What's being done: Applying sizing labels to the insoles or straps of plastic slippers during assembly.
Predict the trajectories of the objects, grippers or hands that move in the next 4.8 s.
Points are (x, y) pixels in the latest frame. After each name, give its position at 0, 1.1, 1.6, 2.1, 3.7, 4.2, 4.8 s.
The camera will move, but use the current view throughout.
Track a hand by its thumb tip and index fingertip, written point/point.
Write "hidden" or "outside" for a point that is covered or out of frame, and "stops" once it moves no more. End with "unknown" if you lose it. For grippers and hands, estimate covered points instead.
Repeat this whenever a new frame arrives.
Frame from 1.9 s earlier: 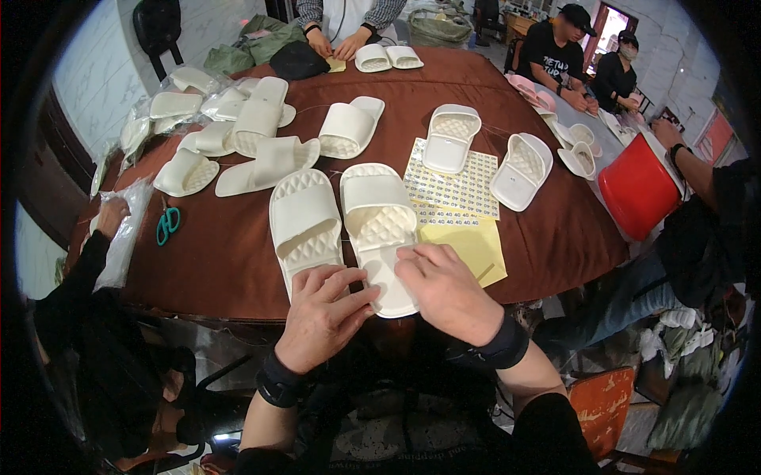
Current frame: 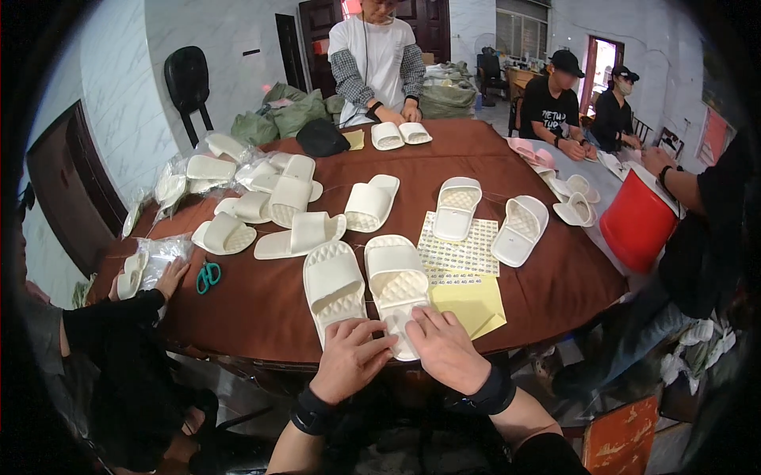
white slide slipper: (334, 289) (334, 289) (336, 290) (345, 261) (471, 142) (524, 177) (524, 177)
white slide slipper: (397, 289) (397, 289) (396, 277) (404, 252) (500, 119) (547, 168) (547, 168)
white slide slipper: (302, 236) (302, 236) (302, 236) (302, 236) (302, 236) (309, 231) (311, 274)
white slide slipper: (371, 203) (371, 203) (371, 203) (371, 203) (371, 203) (371, 203) (365, 246)
left hand: (387, 356)/(393, 340) (304, 327)/(306, 317) (331, 342)/(332, 333) (326, 340)/(327, 332) (326, 280)/(328, 271) (300, 220)/(289, 216) (284, 259)/(293, 222)
right hand: (419, 340)/(416, 329) (403, 349)/(402, 319) (379, 344)/(352, 323) (406, 283)/(400, 262) (506, 154)/(519, 131) (518, 204)/(514, 191) (503, 247)/(499, 235)

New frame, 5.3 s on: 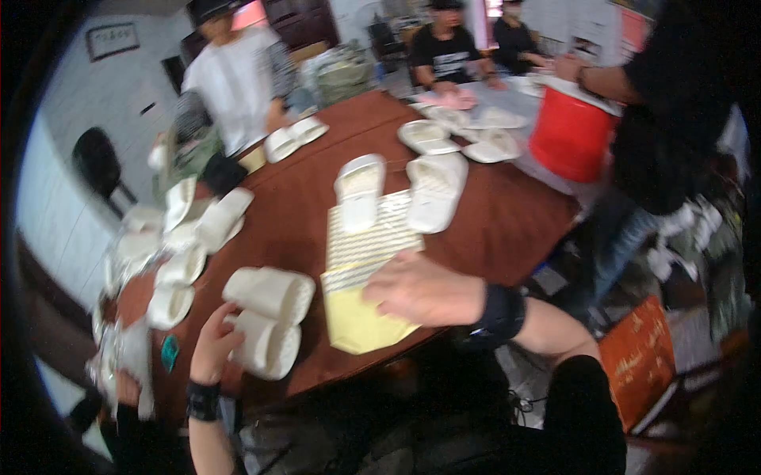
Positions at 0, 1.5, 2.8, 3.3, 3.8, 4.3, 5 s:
white slide slipper: (262, 343) (281, 323) (313, 321) (306, 308) stops
white slide slipper: (271, 292) (255, 291) (261, 323) (261, 335) stops
yellow size sticker sheet: (360, 309) (372, 302) (370, 317) (384, 312) (367, 322) (385, 307) (376, 318)
left hand: (239, 337)/(235, 304) (221, 303)/(241, 295) (309, 371)/(278, 347) (356, 374)/(340, 344) (349, 382)/(337, 349) (339, 363)/(323, 334) (352, 364)/(330, 334)
right hand: (383, 316)/(378, 301) (357, 365)/(352, 353) (390, 302)/(377, 284) (387, 277)/(380, 260) (383, 296)/(367, 289) (379, 340)/(361, 321) (351, 295)/(341, 289)

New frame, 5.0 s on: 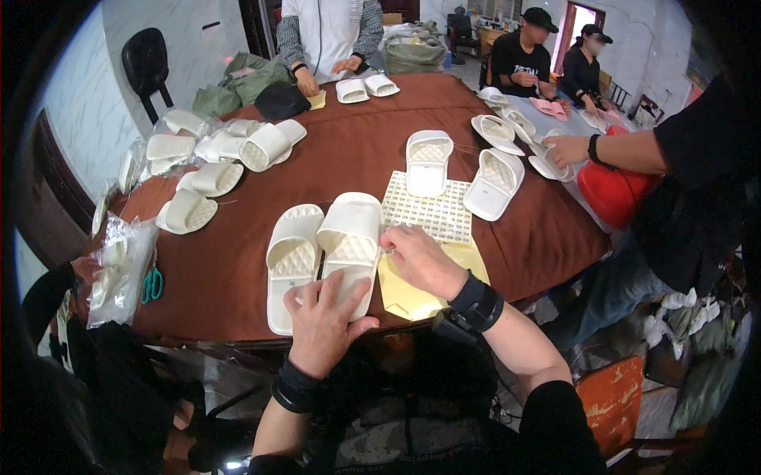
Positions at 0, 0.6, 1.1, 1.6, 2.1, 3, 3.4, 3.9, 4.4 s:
left hand: (375, 320)/(364, 283) (375, 317)/(364, 283) (375, 320)/(366, 281) (373, 319)/(363, 282) (279, 301)/(276, 290) (346, 316)/(345, 294) stops

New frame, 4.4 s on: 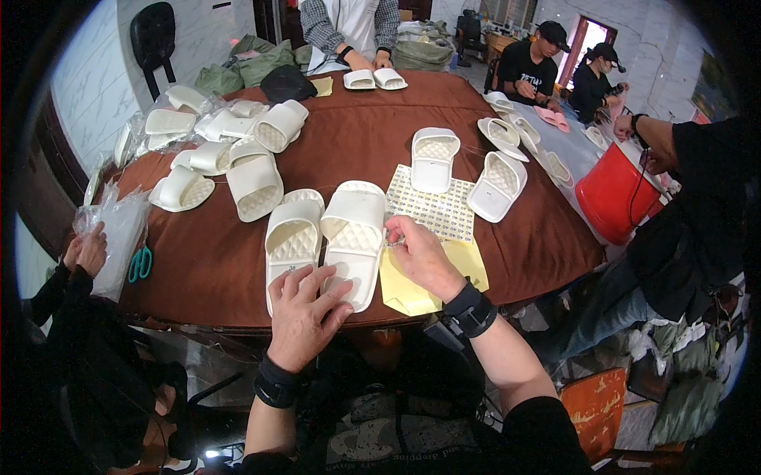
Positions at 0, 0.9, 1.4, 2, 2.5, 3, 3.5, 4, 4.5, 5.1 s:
white slide slipper: (354, 242) (354, 242) (354, 242) (354, 242) (354, 242) (354, 242) (354, 242) (354, 242) (357, 231) (359, 227)
white slide slipper: (294, 243) (294, 243) (294, 243) (294, 243) (294, 243) (294, 243) (294, 243) (294, 243) (295, 248) (368, 85)
small size sticker: hidden (391, 229) (355, 263) (350, 264) (352, 272) (356, 274) hidden hidden hidden hidden
left hand: (346, 308)/(344, 285) (348, 307)/(346, 284) (349, 309)/(344, 281) (349, 306)/(349, 277) (347, 307)/(348, 276) (349, 308)/(347, 280) (272, 280)/(269, 262) (269, 281)/(267, 269) (257, 285)/(260, 277) (262, 284)/(264, 276)
right hand: (396, 243)/(392, 228) (397, 234)/(395, 221) (359, 264)/(353, 249) (354, 259)/(349, 247) (361, 272)/(351, 260) (371, 276)/(359, 260) (353, 319)/(340, 288) (342, 321)/(328, 286) (310, 305)/(293, 282) (443, 79)/(424, 67)

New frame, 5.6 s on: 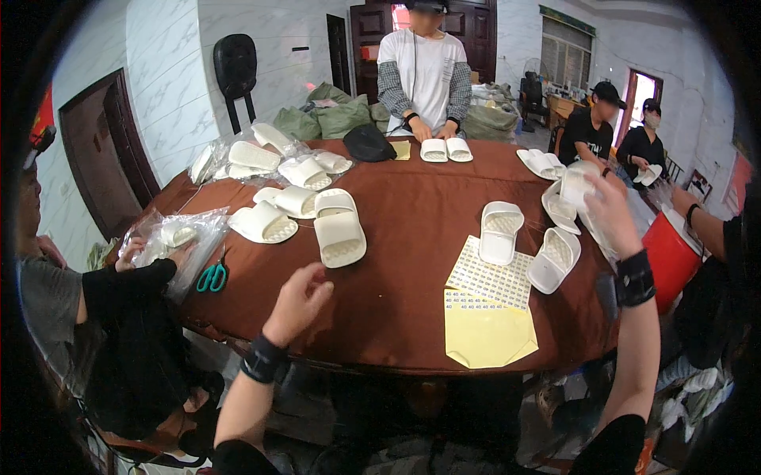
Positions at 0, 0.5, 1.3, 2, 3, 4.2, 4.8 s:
white slide slipper: (580, 188) (577, 211) stops
white slide slipper: (575, 176) (562, 184) stops
white slide slipper: (340, 239) (342, 232) (401, 311) (397, 349) (356, 312) stops
white slide slipper: (334, 203) (334, 203) (464, 239) (505, 289) (423, 298) stops
left hand: (329, 286)/(324, 270) (335, 243)/(335, 243) (354, 337)/(372, 303) (327, 332)/(335, 317) (370, 345)/(375, 324) (417, 373)/(424, 350) (417, 370)/(424, 347)
right hand: (589, 194)/(588, 175) (564, 290)/(559, 275) (524, 277)/(511, 253) (537, 247)/(520, 238) (461, 279)/(453, 272) (433, 329)/(424, 315) (433, 324)/(423, 310)

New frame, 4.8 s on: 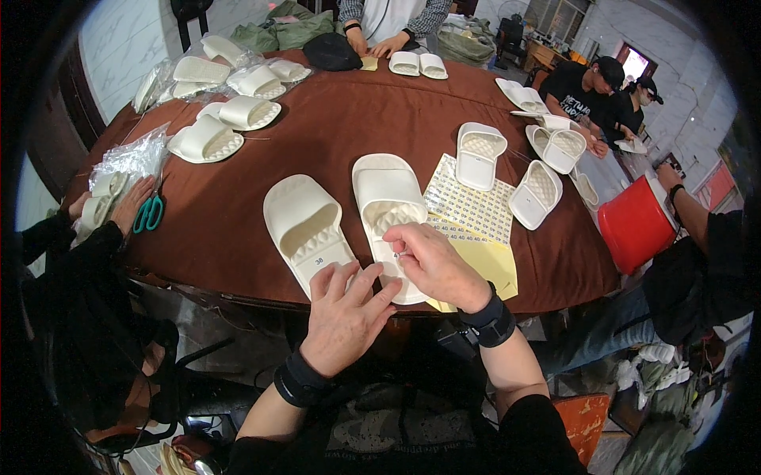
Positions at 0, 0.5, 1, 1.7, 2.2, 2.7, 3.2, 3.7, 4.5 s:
right hand: (405, 255)/(393, 237) (406, 251)/(394, 230) (400, 244)/(392, 230) (402, 242)/(394, 225) (409, 244)/(400, 226) (418, 241)/(410, 230) (428, 247)/(418, 225) (423, 282)/(411, 264) (446, 294)/(436, 272)

